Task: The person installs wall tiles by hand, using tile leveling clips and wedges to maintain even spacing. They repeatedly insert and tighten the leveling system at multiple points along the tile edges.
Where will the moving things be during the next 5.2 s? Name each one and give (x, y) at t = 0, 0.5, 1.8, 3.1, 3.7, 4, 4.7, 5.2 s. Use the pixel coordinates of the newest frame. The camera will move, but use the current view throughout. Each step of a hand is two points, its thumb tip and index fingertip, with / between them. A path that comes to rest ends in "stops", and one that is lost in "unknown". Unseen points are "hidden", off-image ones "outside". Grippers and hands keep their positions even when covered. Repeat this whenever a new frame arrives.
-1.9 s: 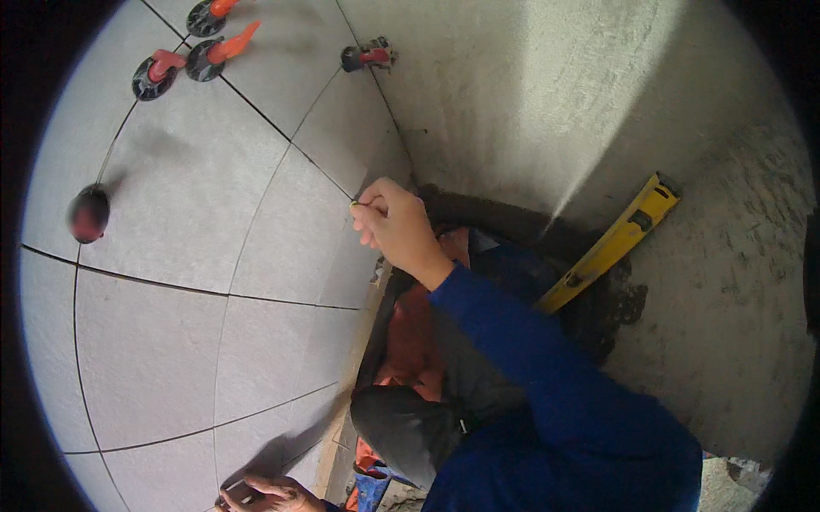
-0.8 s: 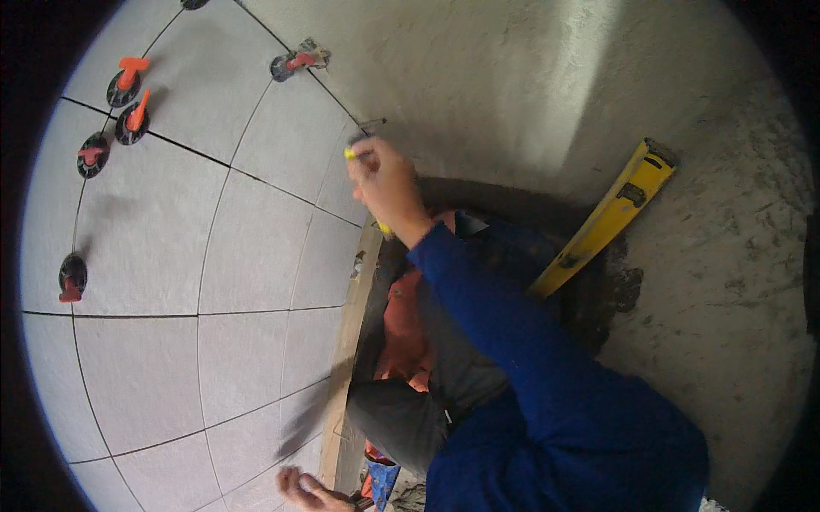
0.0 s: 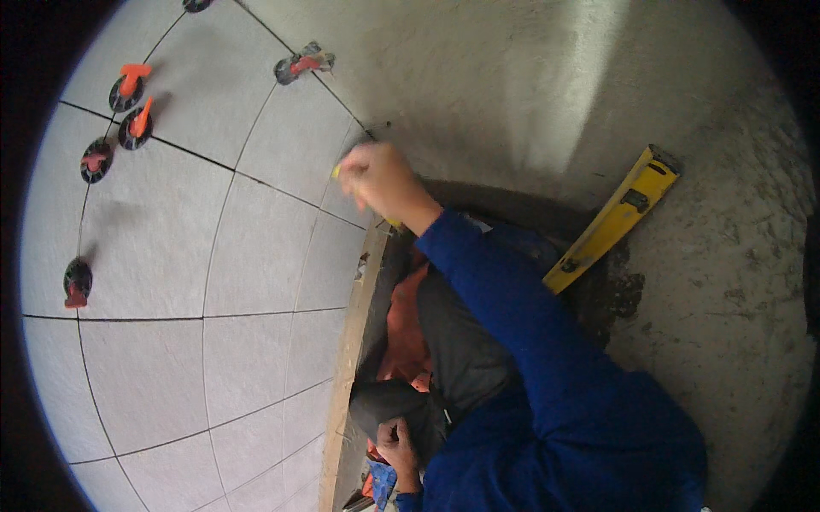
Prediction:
yellow utility knife: (363, 196) (309, 201) (240, 166) (356, 315) (274, 224) (277, 182) (355, 100) (331, 54)
left hand: (403, 422)/(402, 423) (400, 423)/(400, 425) (401, 424)/(401, 425) (400, 424)/(401, 426) (400, 422)/(399, 423) (400, 422)/(399, 423) (301, 289)/(330, 268) (302, 97)/(321, 86)
right hand: (348, 168)/(346, 173) (319, 209)/(311, 206) (255, 171)/(271, 171) (313, 258)/(319, 261) (278, 232)/(282, 231) (276, 179)/(287, 174) (324, 125)/(333, 105) (321, 64)/(338, 59)

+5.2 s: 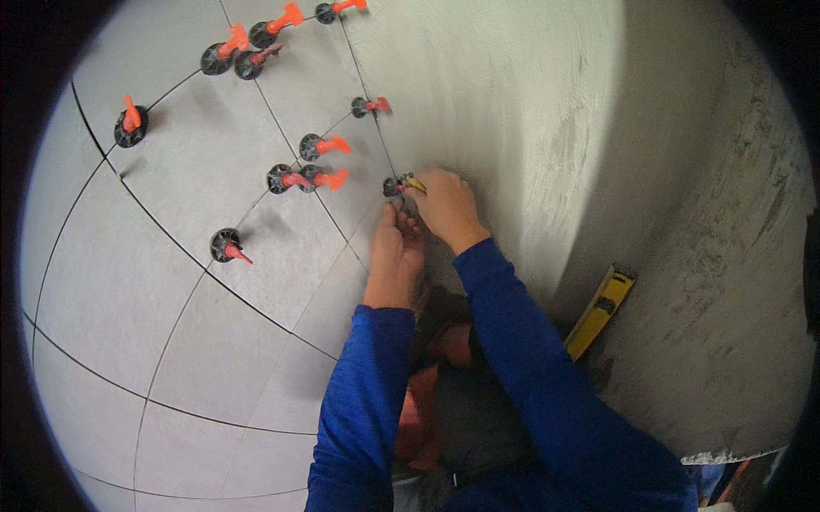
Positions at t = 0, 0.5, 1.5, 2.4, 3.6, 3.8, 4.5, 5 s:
yellow utility knife: (416, 184) (406, 188) (419, 190) (401, 147) (410, 188) (409, 170) (406, 184) (413, 184)
left hand: (383, 207)/(398, 203) (384, 200)/(396, 188) (396, 186)/(393, 181) (399, 237)/(391, 232) (387, 197)/(388, 180) (386, 196)/(389, 177) (387, 193)/(388, 182) (422, 300)/(413, 305)
right hand: (409, 190)/(420, 189) (408, 191)/(416, 193) (408, 192)/(414, 191) (396, 162)/(403, 133) (405, 189)/(411, 188) (406, 181)/(408, 167) (404, 194)/(410, 189) (398, 181)/(406, 193)

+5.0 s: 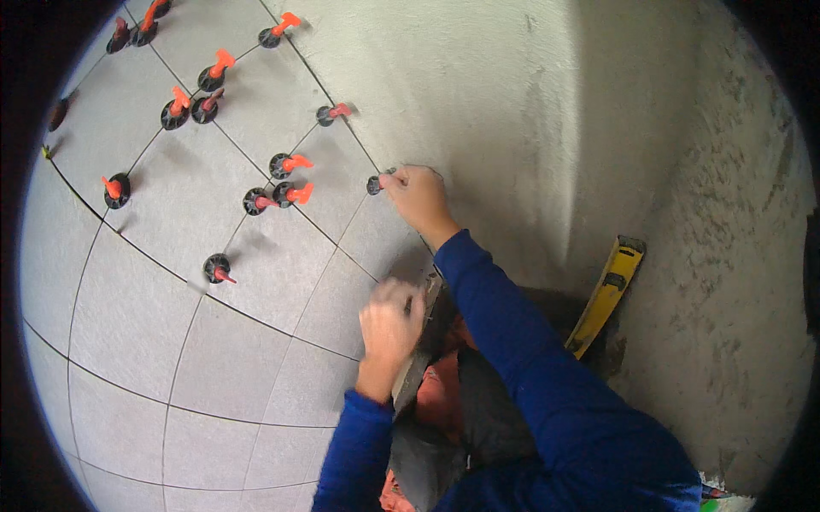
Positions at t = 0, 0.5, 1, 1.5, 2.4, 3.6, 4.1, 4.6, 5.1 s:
yellow utility knife: (400, 178) (401, 175) (396, 182) (399, 181) (404, 178) (406, 179) (417, 207) (430, 244) (382, 196)
red and black tile leveler: (379, 184) (381, 184) (382, 183) (383, 183) (382, 183) (381, 182) (382, 183) (382, 218) (354, 264)
left hand: (419, 292)/(412, 297) (424, 429)/(425, 433) (429, 439)/(425, 438) (429, 439)/(424, 440) (427, 439)/(424, 439) (426, 439)/(423, 439) (428, 438)/(424, 438) (420, 415)/(420, 415) (332, 250)/(351, 245)
right hand: (383, 177)/(395, 187) (385, 177)/(395, 185) (386, 181)/(400, 187) (391, 174)/(398, 197) (386, 175)/(398, 191) (386, 181)/(393, 198) (390, 181)/(398, 193) (391, 210)/(397, 231) (353, 202)/(377, 203)

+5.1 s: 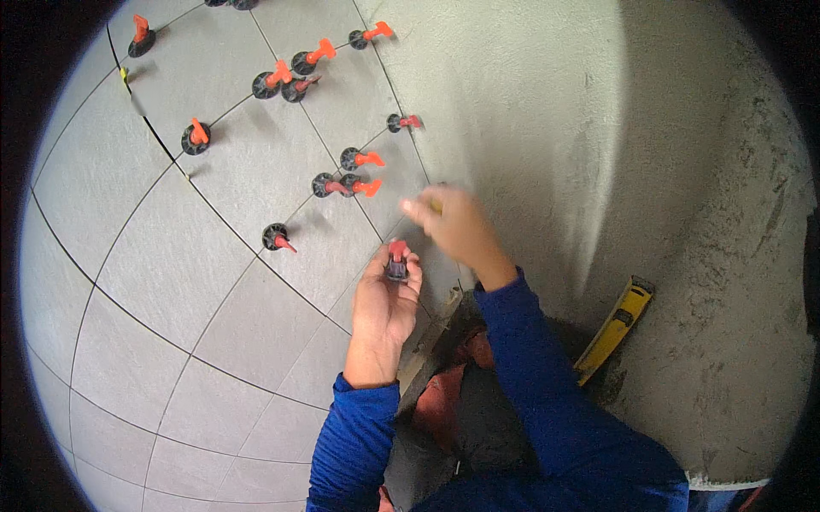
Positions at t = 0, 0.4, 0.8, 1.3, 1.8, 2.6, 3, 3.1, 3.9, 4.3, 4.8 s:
yellow utility knife: (434, 205) (424, 126) (424, 119) (411, 102) (397, 85) (422, 123) (422, 117) (423, 117) (466, 186) hidden hidden
red and black tile leveler: (397, 261) (414, 192) (414, 151) (410, 152) (411, 152) (414, 152) (423, 223) (414, 269) (398, 372) (389, 384) hidden
red and black tile leveler: (402, 123) (401, 123) (399, 124) (396, 121) (396, 119) (401, 123) (400, 124) (398, 125) (419, 156) (395, 378) hidden
left hand: (380, 244)/(398, 243) (397, 168)/(416, 173) (383, 123)/(410, 128) (383, 121)/(404, 129) (385, 118)/(403, 123) (397, 132)/(414, 123) (414, 188)/(426, 188) (412, 232)/(422, 232) (389, 346)/(405, 344) (361, 358)/(384, 353) unknown
right hand: (408, 205)/(427, 211) (410, 125)/(424, 131) (408, 119)/(419, 122) (401, 121)/(398, 93) (394, 104)/(386, 86) (406, 119)/(419, 132) (404, 118)/(420, 130) (408, 119)/(419, 135) (440, 144)/(432, 151) (377, 362)/(375, 361) (411, 341)/(401, 339)

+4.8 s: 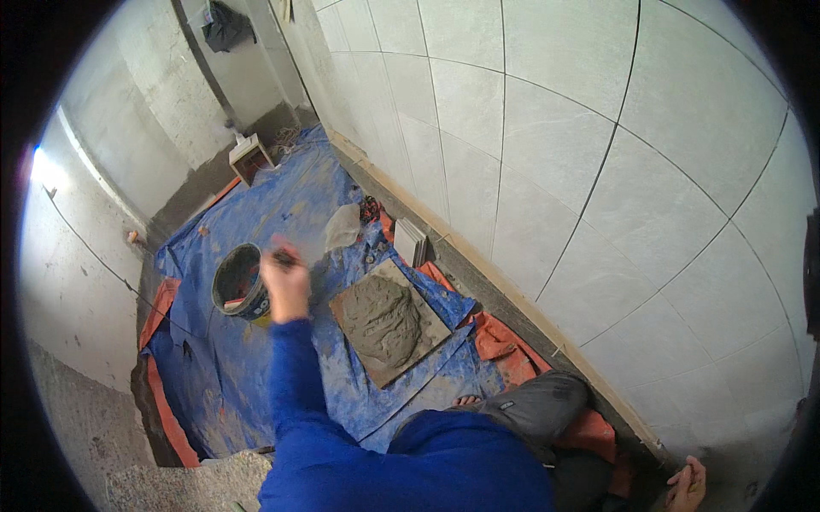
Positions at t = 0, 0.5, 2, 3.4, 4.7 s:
left hand: (267, 249)/(274, 241) (512, 348)/(510, 351) unknown
right hand: (684, 471)/(687, 459) (688, 470)/(687, 463) (753, 456)/(742, 458) (750, 457)/(749, 451) outside

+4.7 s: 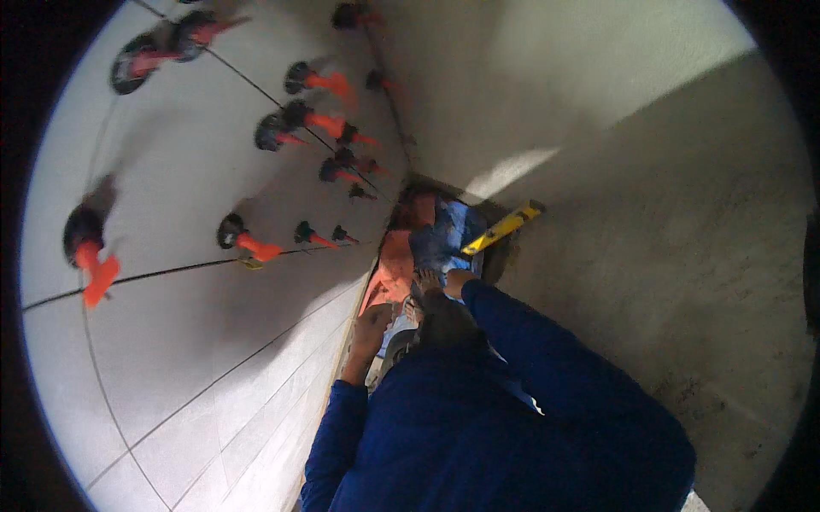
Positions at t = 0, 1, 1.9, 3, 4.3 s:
left hand: (388, 311)/(389, 308) (400, 217)/(396, 209) (401, 221)/(395, 217) (417, 210)/(414, 202) (352, 258)/(365, 271)
right hand: (447, 287)/(451, 282) (468, 340)/(478, 342) (477, 341)/(487, 345) (479, 341)/(488, 343) (373, 247)/(379, 244)

